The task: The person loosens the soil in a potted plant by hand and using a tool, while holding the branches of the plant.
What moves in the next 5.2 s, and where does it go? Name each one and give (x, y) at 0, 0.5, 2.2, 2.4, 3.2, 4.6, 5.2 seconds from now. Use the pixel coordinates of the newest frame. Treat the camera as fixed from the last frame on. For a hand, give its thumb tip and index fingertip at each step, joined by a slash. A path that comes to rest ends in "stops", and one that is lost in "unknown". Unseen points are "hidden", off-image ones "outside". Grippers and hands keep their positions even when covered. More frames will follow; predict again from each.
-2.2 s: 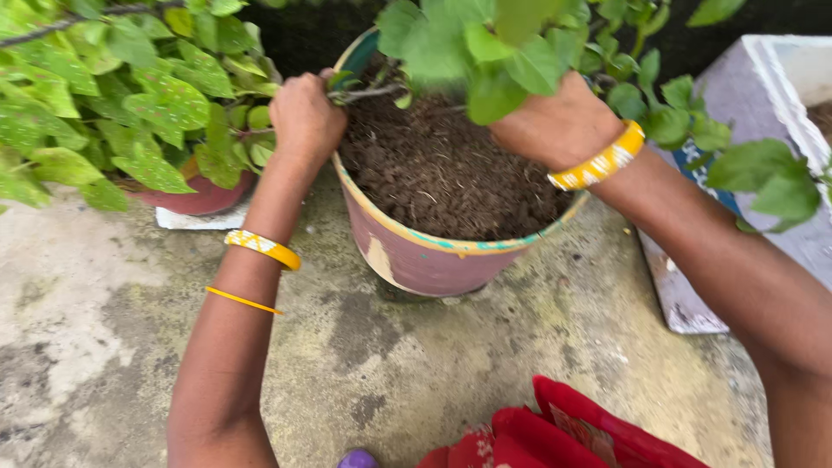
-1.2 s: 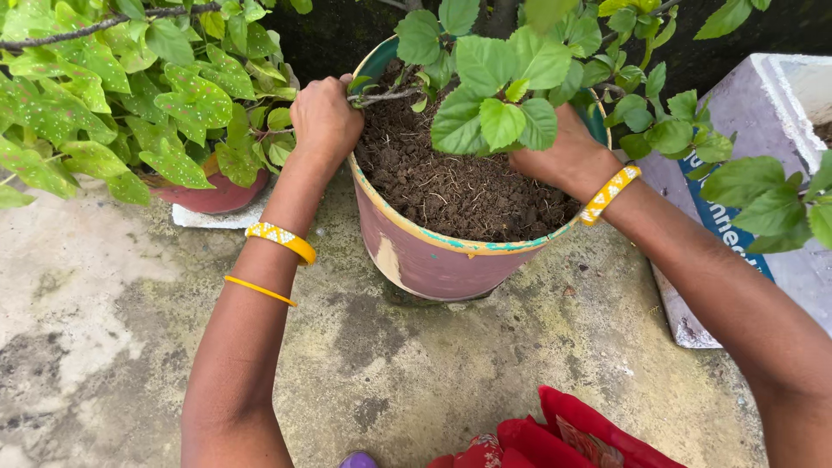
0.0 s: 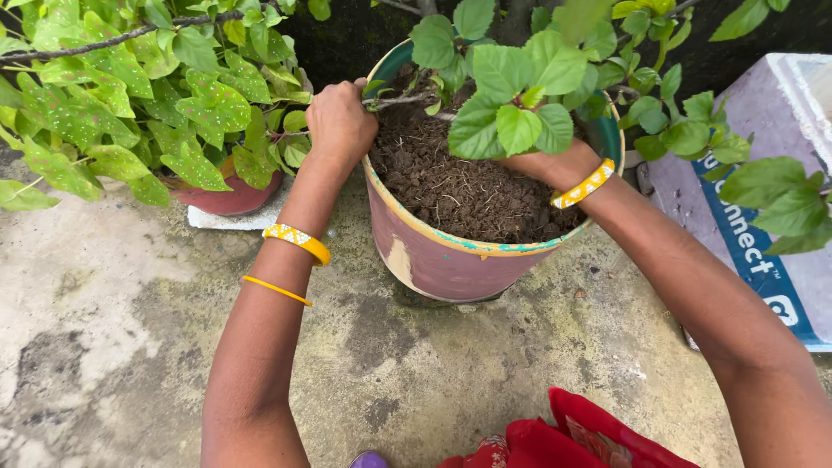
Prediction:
right hand: (512, 134)/(512, 119) (527, 164)/(516, 140) (523, 114)/(516, 110) (525, 136)/(520, 129) (525, 105)/(509, 98) (542, 183)/(533, 176) (507, 141)/(511, 135)

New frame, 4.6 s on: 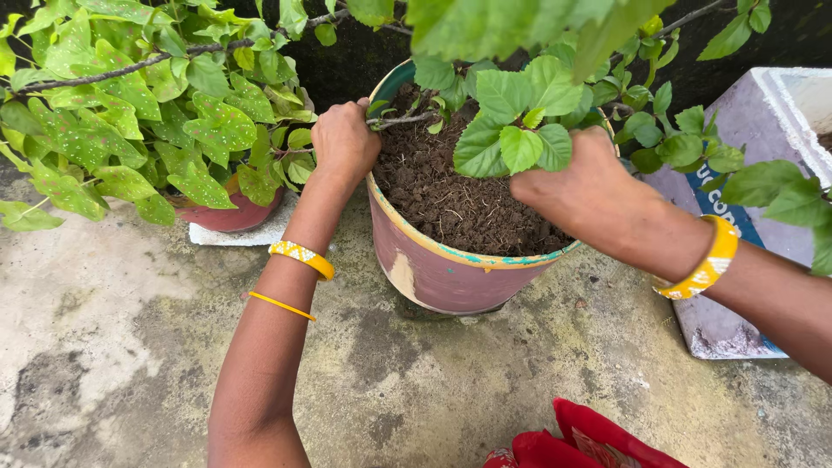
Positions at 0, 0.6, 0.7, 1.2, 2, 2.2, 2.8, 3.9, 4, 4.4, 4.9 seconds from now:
right hand: (545, 191)/(536, 184) (508, 150)/(512, 143) (527, 157)/(522, 150) (498, 168)/(482, 156) (558, 183)/(551, 164) (530, 164)/(521, 130) (556, 179)/(552, 170) (491, 142)/(492, 124) (499, 120)/(496, 104) (518, 131)/(507, 120) (518, 123)/(509, 111)

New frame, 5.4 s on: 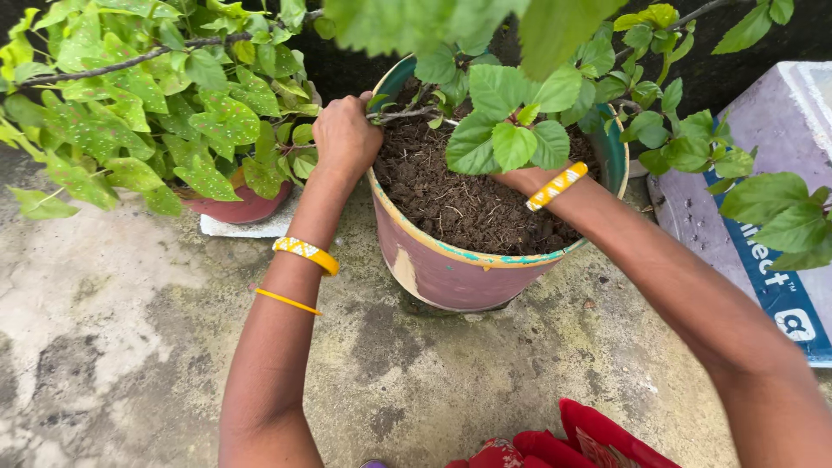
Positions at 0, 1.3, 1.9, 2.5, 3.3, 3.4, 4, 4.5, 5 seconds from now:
left hand: (366, 117)/(367, 103) (367, 124)/(375, 98) (362, 123)/(370, 98) (361, 132)/(356, 135) (368, 129)/(366, 123) (366, 130)/(365, 125) (363, 130)/(358, 128) (360, 129)/(371, 100) (362, 125)/(368, 98)
right hand: (494, 134)/(497, 116) (478, 144)/(471, 141) (482, 153)/(490, 144) (541, 172)/(536, 164) (494, 146)/(486, 136) (491, 151)/(487, 141) (508, 178)/(505, 126) (498, 162)/(494, 143) (522, 151)/(506, 133)

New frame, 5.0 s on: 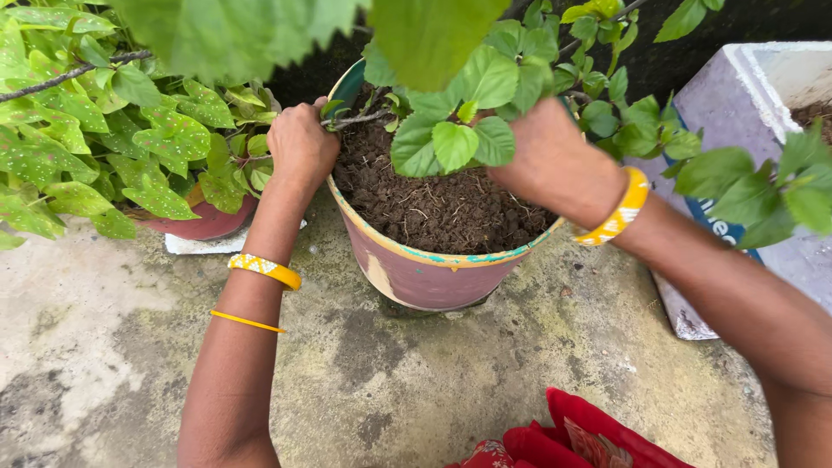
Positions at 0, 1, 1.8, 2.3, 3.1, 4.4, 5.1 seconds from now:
right hand: (479, 148)/(461, 131) (466, 104)/(461, 112) (450, 169)/(445, 150) (460, 145)/(449, 129) (490, 122)/(481, 114) (464, 173)/(461, 160) (461, 156)/(467, 140)

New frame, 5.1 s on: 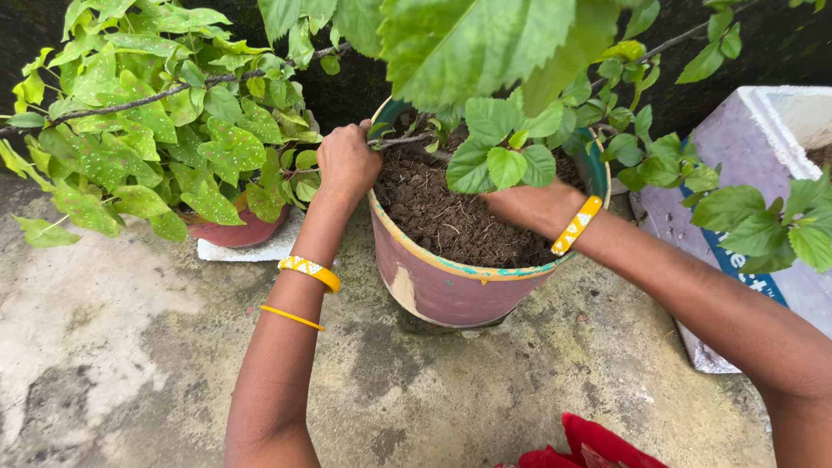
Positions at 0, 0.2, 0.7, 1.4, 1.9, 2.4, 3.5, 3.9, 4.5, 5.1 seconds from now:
knife with green handle: (441, 156) (448, 149) (451, 173) (453, 208) (455, 208) hidden (505, 184) (504, 231) (506, 198) (556, 166)
right hand: (493, 176)/(499, 162) (483, 170)/(492, 164) (543, 201)/(534, 193) (487, 220)/(489, 212) (497, 224)/(486, 210) (549, 185)/(566, 176) (548, 195)/(585, 187) (531, 238)/(571, 229) (555, 206)/(599, 195) (554, 195)/(585, 183)

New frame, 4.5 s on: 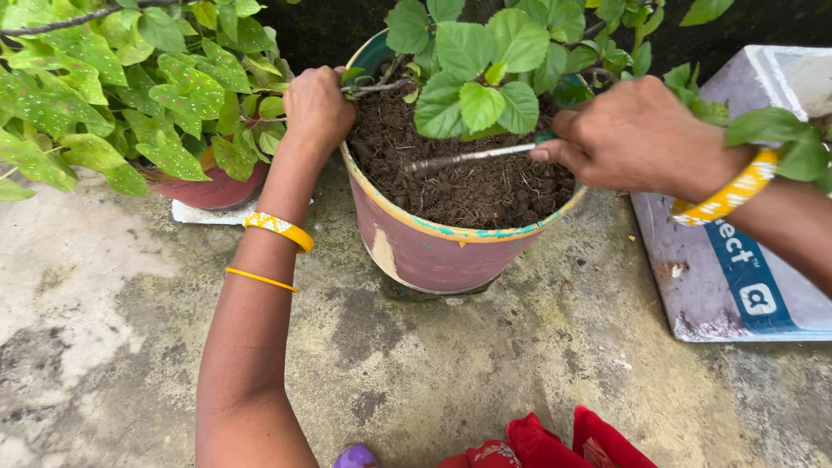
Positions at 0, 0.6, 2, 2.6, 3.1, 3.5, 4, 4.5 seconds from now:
knife with green handle: (494, 152) (550, 120) (542, 199) (523, 146) (496, 182) (496, 205) (509, 157) (429, 173)
right hand: (546, 161)/(594, 150) (546, 152)/(580, 140) (594, 194)/(653, 180) (573, 146)/(636, 125) (534, 177)/(573, 171) (526, 211)/(567, 202) (536, 171)/(576, 169) (474, 181)/(485, 176)

